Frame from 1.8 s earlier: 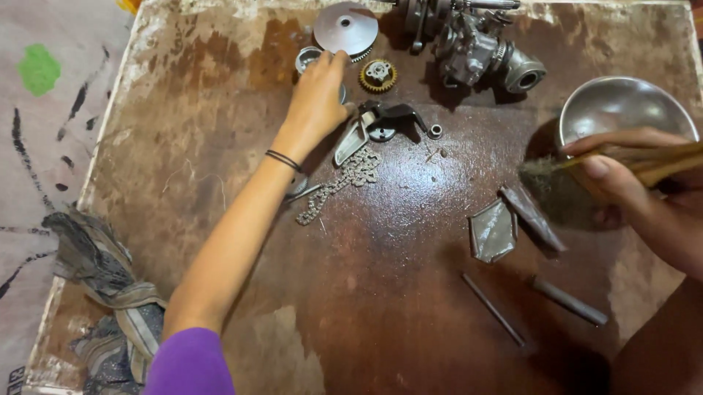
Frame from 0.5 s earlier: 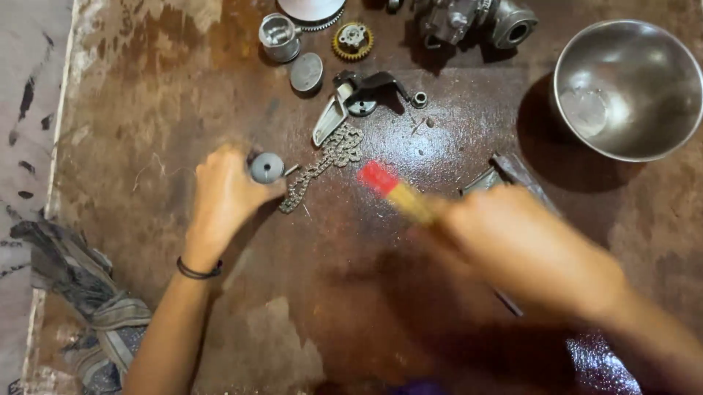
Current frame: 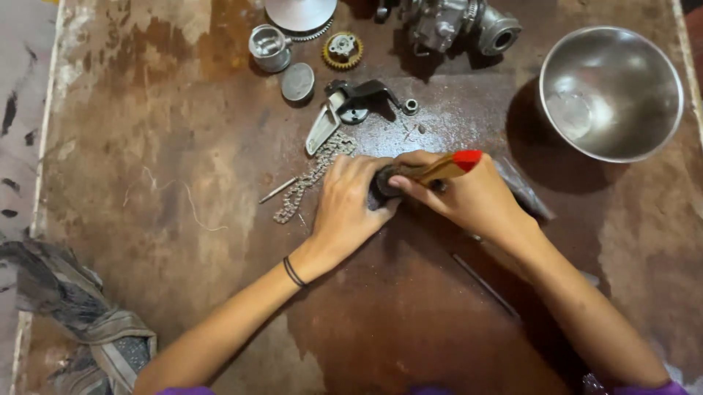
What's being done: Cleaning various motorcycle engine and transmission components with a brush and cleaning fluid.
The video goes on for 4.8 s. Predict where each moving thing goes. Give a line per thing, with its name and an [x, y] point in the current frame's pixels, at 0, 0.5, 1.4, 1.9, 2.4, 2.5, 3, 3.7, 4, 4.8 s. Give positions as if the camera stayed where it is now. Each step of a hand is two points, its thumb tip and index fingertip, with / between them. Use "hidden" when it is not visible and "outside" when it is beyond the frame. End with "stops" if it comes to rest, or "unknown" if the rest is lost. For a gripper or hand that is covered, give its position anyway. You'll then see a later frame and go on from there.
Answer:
wooden brush with red tip: [432, 172] [431, 144] [414, 162] [413, 161] [410, 166] [417, 151] [419, 155] [413, 171] [409, 169] [415, 164]
left hand: [392, 203]/[386, 157] [394, 201]/[362, 130] [394, 196]/[365, 132] [391, 195]/[374, 158] stops
right hand: [398, 184]/[401, 165] [394, 167]/[397, 152] [393, 162]/[397, 143] [379, 178]/[380, 159] [379, 179]/[380, 161] [384, 167]/[388, 151] [382, 175]/[385, 157] [383, 185]/[383, 169] [382, 190]/[380, 169] [388, 182]/[388, 163]

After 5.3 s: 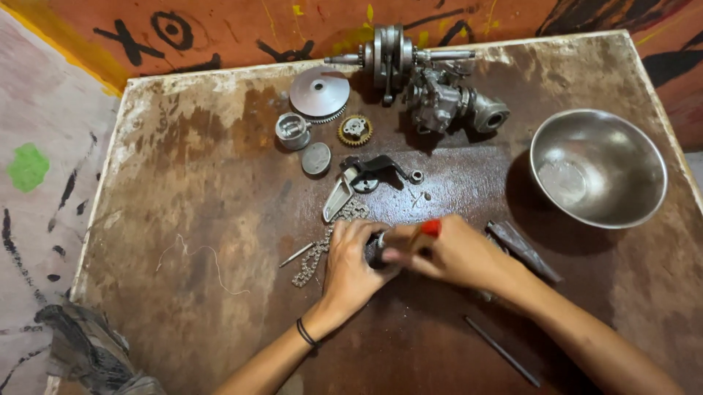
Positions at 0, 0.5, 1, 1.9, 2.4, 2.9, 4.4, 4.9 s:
wooden brush with red tip: [413, 239] [414, 249] [403, 254] [412, 232] [410, 231] [417, 232] [417, 243] [418, 237]

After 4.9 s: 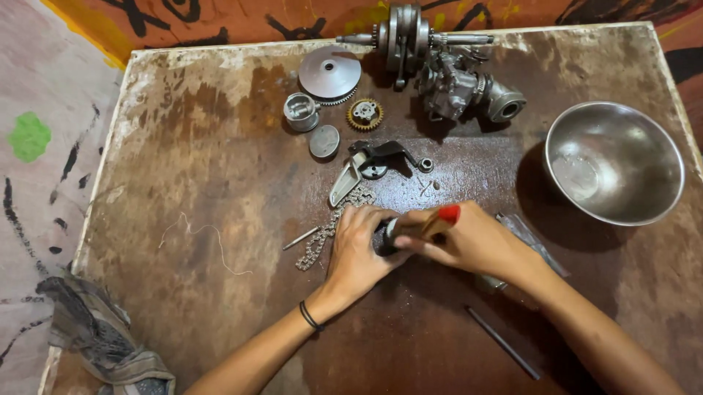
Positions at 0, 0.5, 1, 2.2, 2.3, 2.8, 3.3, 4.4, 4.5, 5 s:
wooden brush with red tip: [429, 226] [441, 217] [446, 205] [445, 204] [446, 203] [438, 212] [439, 207] [438, 214] [445, 199] [437, 219]
left hand: [407, 252]/[394, 215] [408, 254]/[394, 217] [410, 253]/[395, 218] [403, 251]/[388, 207] [400, 252]/[388, 208] [400, 251]/[388, 207] [399, 248]/[387, 194] [396, 256]/[402, 195] [404, 256]/[402, 195] [409, 257]/[396, 193]
right hand: [401, 245]/[401, 225] [413, 242]/[413, 226] [412, 231]/[415, 217] [411, 230]/[412, 215] [411, 226]/[412, 214] [406, 230]/[410, 214] [407, 225]/[410, 208] [408, 241]/[407, 224] [411, 226]/[413, 211] [408, 237]/[413, 219]

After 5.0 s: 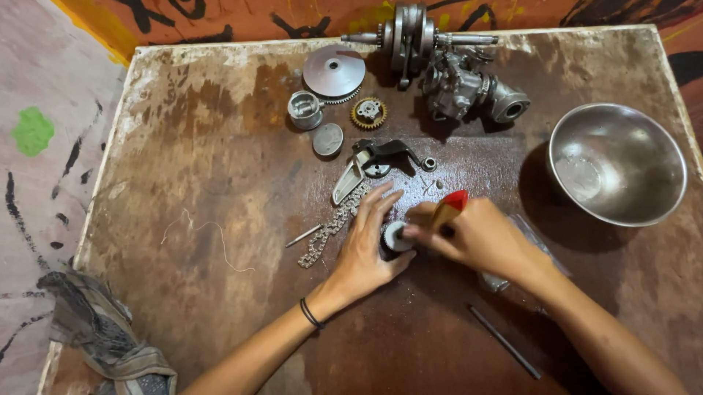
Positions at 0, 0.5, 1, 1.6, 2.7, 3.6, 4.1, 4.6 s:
wooden brush with red tip: [439, 217] [439, 217] [436, 222] [446, 203] [450, 199] [449, 198] [452, 199] [444, 208]
left hand: [410, 255]/[399, 191] [404, 252]/[403, 193] [399, 254]/[408, 197] [393, 251]/[405, 193] [397, 249]/[404, 192] [391, 246]/[401, 189] [394, 247]/[401, 190] [398, 249]/[401, 190]
right hand: [411, 235]/[416, 217] [410, 238]/[409, 218] [407, 244]/[406, 226] [411, 229]/[413, 210] [416, 223]/[420, 206] [417, 226]/[417, 210] [419, 222]/[422, 206] [414, 230]/[414, 214]

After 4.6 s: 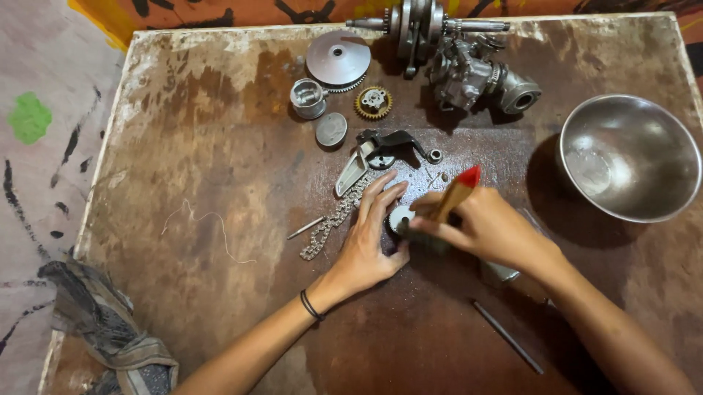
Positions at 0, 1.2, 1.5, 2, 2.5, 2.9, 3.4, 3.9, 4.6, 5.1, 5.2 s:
wooden brush with red tip: [449, 202] [453, 198] [456, 197] [456, 193] [449, 197] [454, 195] [453, 192] [452, 193] [440, 216] [443, 216] [446, 207]

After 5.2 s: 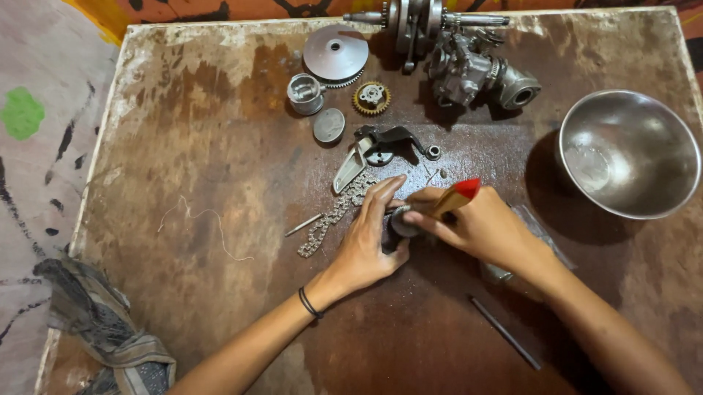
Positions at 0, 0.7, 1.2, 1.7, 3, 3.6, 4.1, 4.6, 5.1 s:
wooden brush with red tip: [445, 204] [442, 210] [448, 203] [507, 164] [474, 192] [476, 191] [467, 186] [453, 194] [443, 198]
left hand: [402, 247]/[401, 177] [400, 245]/[398, 179] [403, 247]/[401, 178] [412, 243]/[409, 190] [410, 235]/[404, 211] [406, 235]/[402, 194] [410, 244]/[408, 207] [413, 242]/[400, 196] [414, 244]/[393, 188]
right hand: [411, 224]/[411, 205] [409, 230]/[407, 211] [412, 227]/[409, 210] [452, 180]/[457, 162] [427, 222]/[433, 204] [430, 224]/[425, 204] [429, 222]/[428, 201] [417, 219]/[416, 200] [411, 214]/[418, 203]

